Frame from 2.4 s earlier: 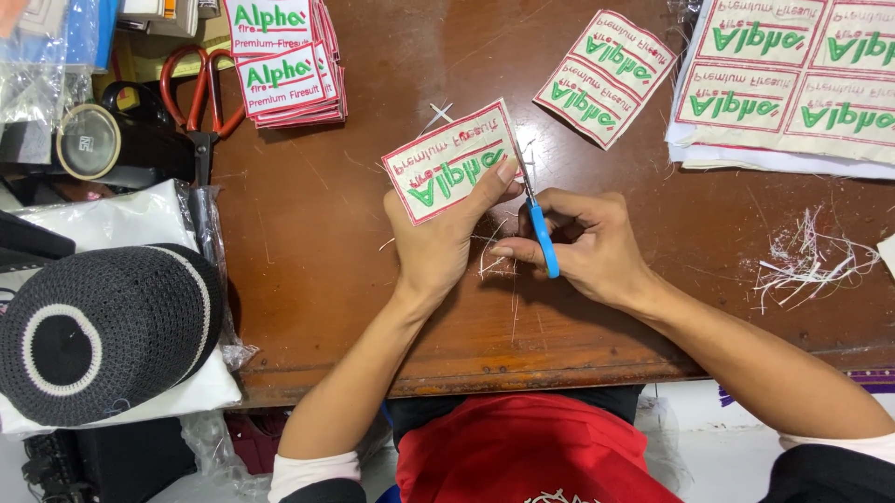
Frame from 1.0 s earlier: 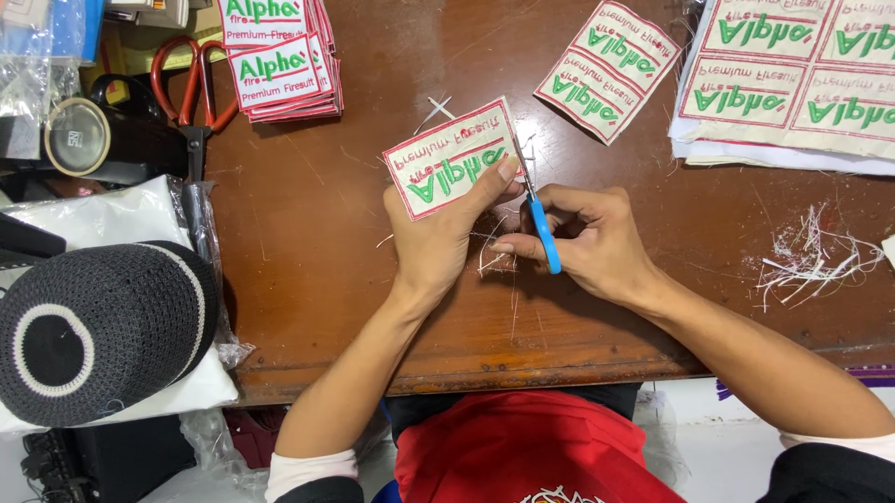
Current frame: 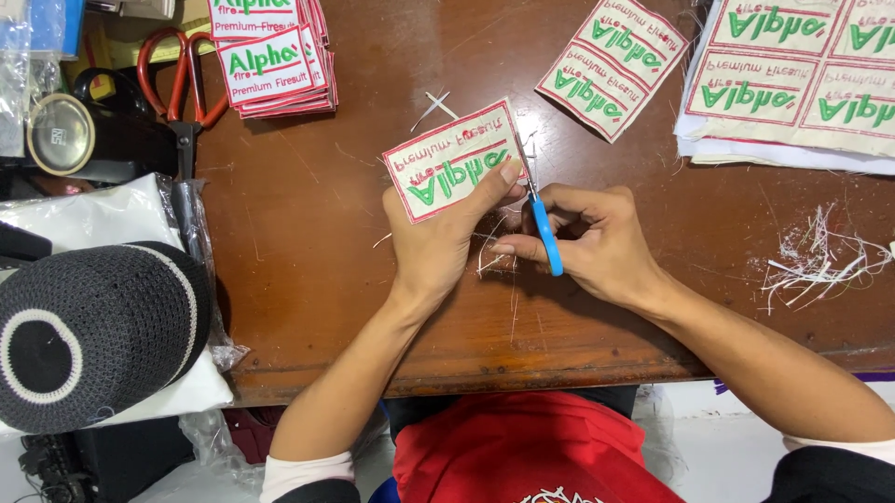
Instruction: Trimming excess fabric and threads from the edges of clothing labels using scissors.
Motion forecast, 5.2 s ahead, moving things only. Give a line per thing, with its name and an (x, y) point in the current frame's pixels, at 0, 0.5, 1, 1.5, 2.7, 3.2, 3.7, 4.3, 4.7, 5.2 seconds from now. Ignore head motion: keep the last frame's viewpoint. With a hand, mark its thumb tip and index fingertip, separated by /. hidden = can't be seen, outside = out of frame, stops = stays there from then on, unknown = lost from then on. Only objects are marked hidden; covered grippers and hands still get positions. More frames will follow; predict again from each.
single embroidered Alpha label: (454, 161) (457, 162) (459, 160) (446, 203) (444, 215) (445, 217) stops
small blue-handled scissors: (537, 205) (539, 206) (541, 203) (525, 222) (517, 224) stops
left hand: (525, 177)/(499, 155) (527, 179)/(503, 156) (529, 176)/(506, 160) (462, 197)/(467, 189) (471, 203)/(474, 199) (471, 206)/(475, 199) (473, 206)/(477, 200) (478, 208)/(482, 202) (481, 212)/(485, 208) (485, 216)/(490, 212)
right hand: (499, 239)/(523, 232) (498, 238)/(523, 232) (503, 236)/(525, 231) (497, 268)/(523, 257) (493, 276)/(514, 260) stops

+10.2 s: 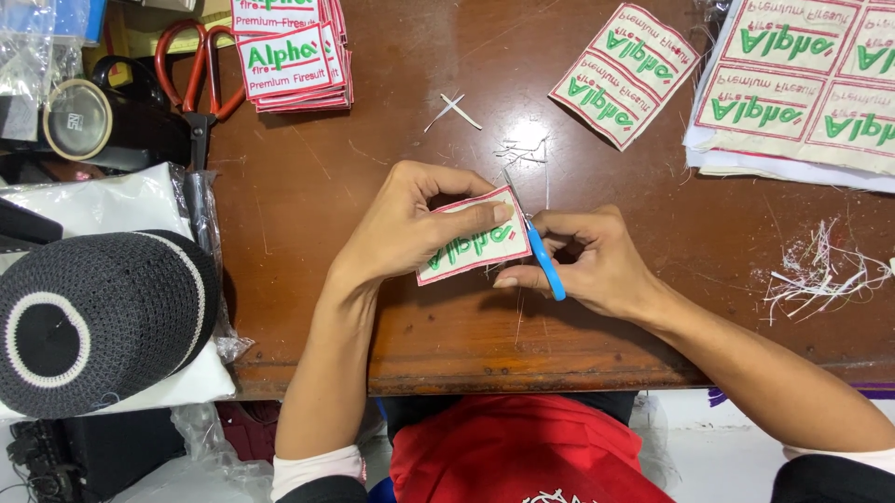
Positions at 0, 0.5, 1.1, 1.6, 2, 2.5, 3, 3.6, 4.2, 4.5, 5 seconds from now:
single embroidered Alpha label: (467, 235) (468, 234) (472, 226) (482, 229) (492, 175) (465, 143) (452, 139) (447, 139) stops
small blue-handled scissors: (533, 232) (538, 226) (607, 163) (608, 170) (601, 166) (581, 189) (547, 224) stops
left hand: (510, 219)/(519, 215) (507, 217)/(516, 213) (503, 214)/(515, 195) (515, 244)/(523, 176) (522, 210)/(507, 135) (521, 192)/(508, 174) (512, 182)/(496, 169) (510, 180)/(499, 164) stops
right hand: (501, 277)/(524, 267) (502, 272)/(522, 264) (554, 200)/(571, 176) (546, 215)/(565, 182) (542, 206)/(563, 180) (532, 244)/(551, 222) (519, 281)/(530, 254) (517, 273)/(538, 261) (520, 279)/(533, 257) (517, 276)/(533, 258) (516, 273)/(536, 259)

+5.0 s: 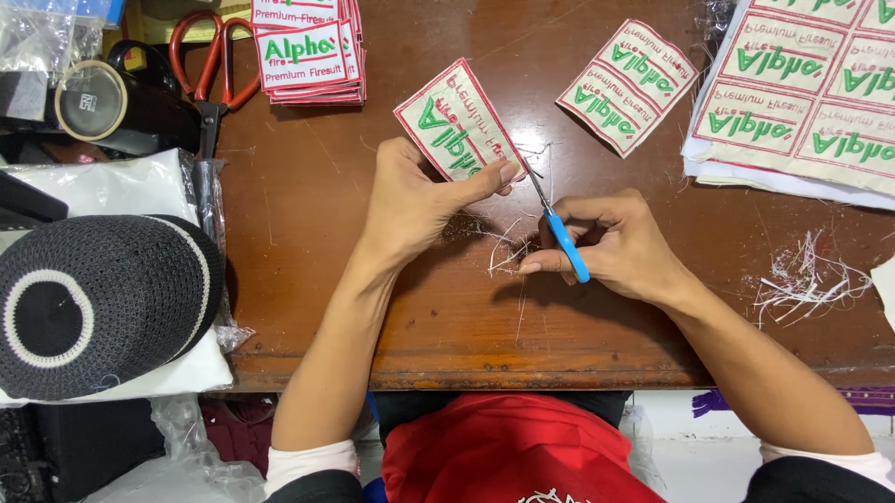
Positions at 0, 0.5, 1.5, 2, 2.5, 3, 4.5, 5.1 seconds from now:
single embroidered Alpha label: (459, 130) (460, 131) (460, 127) (462, 128) (463, 130) (470, 133) (470, 139) (482, 151)

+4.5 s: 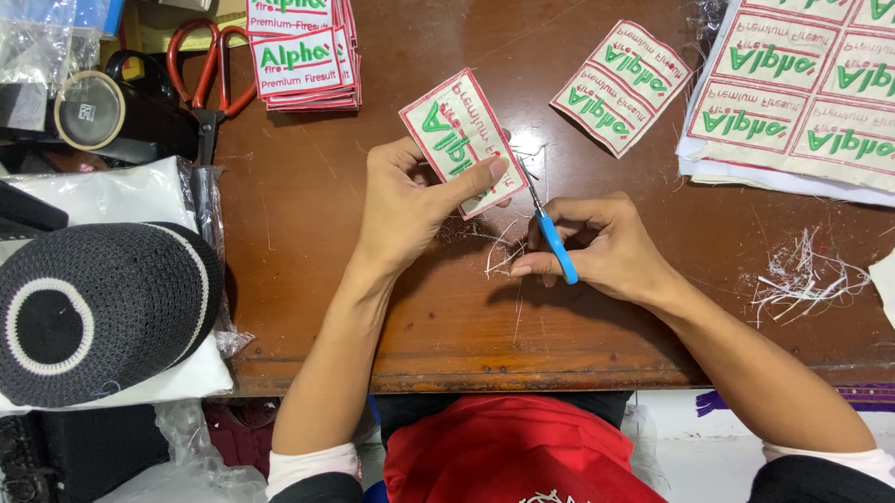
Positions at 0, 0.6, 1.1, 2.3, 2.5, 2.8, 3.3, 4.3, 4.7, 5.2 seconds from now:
single embroidered Alpha label: (463, 144) (475, 155) (476, 155) (476, 154) (474, 154) (482, 161) (478, 161) (487, 173) stops
left hand: (512, 169)/(493, 150) (520, 183)/(500, 155) (524, 182)/(502, 151) (520, 184)/(501, 151) (517, 182)/(498, 149) (527, 189)/(506, 155) (516, 156)/(500, 154) (520, 168)/(502, 158) (519, 168)/(502, 156) (525, 173)/(507, 160)

